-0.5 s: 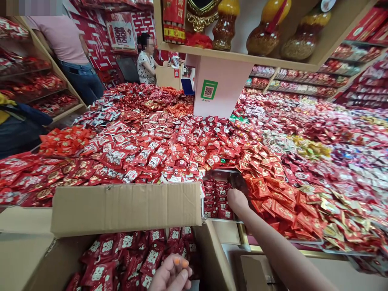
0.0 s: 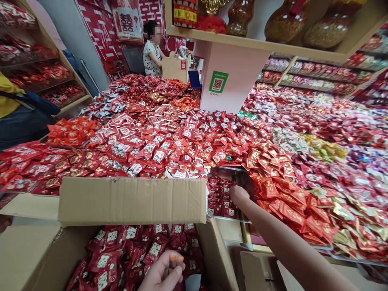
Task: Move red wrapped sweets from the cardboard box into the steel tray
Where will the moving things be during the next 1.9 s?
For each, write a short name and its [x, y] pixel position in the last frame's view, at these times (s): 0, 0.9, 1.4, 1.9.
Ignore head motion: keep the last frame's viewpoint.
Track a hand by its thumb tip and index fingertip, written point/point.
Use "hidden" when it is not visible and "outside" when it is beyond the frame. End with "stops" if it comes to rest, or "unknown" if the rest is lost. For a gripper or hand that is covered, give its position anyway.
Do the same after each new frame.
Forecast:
left hand: [185, 263]/[183, 264] outside unknown
right hand: [228, 194]/[231, 192] [214, 232]/[211, 234] [197, 269]/[192, 272] unknown

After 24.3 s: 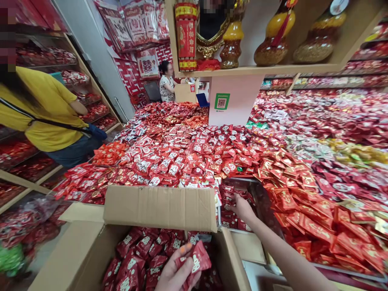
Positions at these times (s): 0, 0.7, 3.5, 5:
red wrapped sweet: [196, 259] [205, 268] hidden hidden
left hand: [192, 257]/[189, 246] [202, 261]/[196, 249] unknown
right hand: [231, 206]/[232, 200] [214, 252]/[218, 258] [251, 192]/[250, 187] [249, 238]/[249, 239]

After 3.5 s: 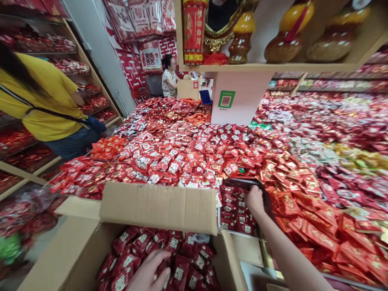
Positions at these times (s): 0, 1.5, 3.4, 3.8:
right hand: [252, 194]/[251, 189] [250, 243]/[249, 244] [251, 202]/[248, 196] [206, 264]/[206, 254]

